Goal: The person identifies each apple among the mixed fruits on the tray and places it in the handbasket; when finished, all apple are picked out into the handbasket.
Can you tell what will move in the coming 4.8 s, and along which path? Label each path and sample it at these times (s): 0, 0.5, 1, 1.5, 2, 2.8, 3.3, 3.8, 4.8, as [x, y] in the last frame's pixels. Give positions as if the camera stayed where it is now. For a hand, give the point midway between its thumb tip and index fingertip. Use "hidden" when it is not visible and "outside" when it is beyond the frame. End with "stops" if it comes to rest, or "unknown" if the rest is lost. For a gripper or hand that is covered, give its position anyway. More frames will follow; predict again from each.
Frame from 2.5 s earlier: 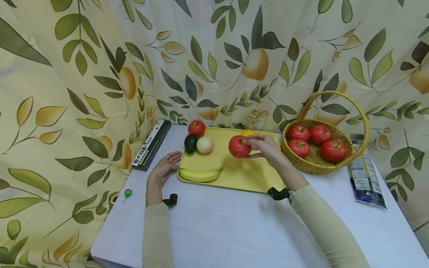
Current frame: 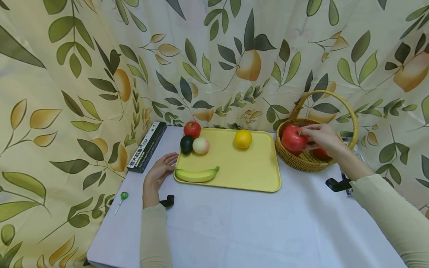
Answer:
red apple: [294, 139] [304, 144] [311, 146] [313, 150] [313, 155] stops
right hand: [306, 131] [312, 135] [319, 136] [320, 141] [321, 140] [297, 134] [280, 130] [266, 129] [241, 130]

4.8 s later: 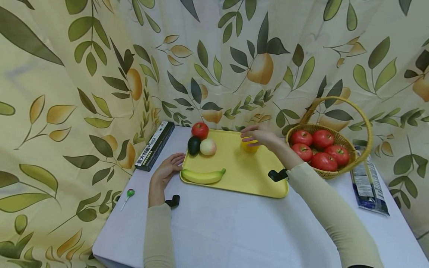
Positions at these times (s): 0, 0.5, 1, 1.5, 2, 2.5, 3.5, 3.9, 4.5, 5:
right hand: [250, 133] [241, 133] [232, 133] [226, 131] [221, 131] [215, 132] [211, 129] [211, 128] [213, 126] [218, 124]

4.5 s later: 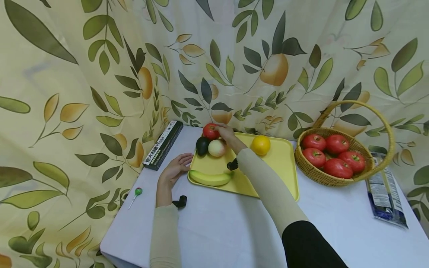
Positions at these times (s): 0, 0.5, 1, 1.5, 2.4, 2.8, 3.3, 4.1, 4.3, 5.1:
red apple: [211, 132] [216, 129] [220, 127] [225, 126] [236, 129] [243, 130] [255, 133] [277, 136] [281, 137] [300, 137]
right hand: [222, 126] [228, 125] [232, 122] [237, 120] [248, 122] [255, 123] [267, 127] [289, 130] [294, 131] [314, 130]

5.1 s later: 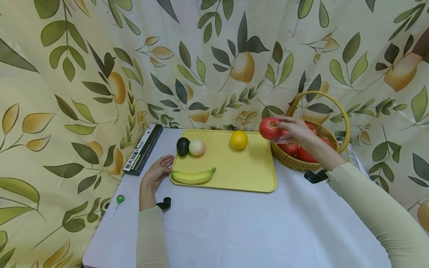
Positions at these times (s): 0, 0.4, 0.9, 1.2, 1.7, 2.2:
red apple: [271, 129] [280, 128] [290, 127] [297, 129] [303, 132] [305, 133]
right hand: [283, 122] [294, 121] [303, 119] [311, 122] [317, 125] [319, 127]

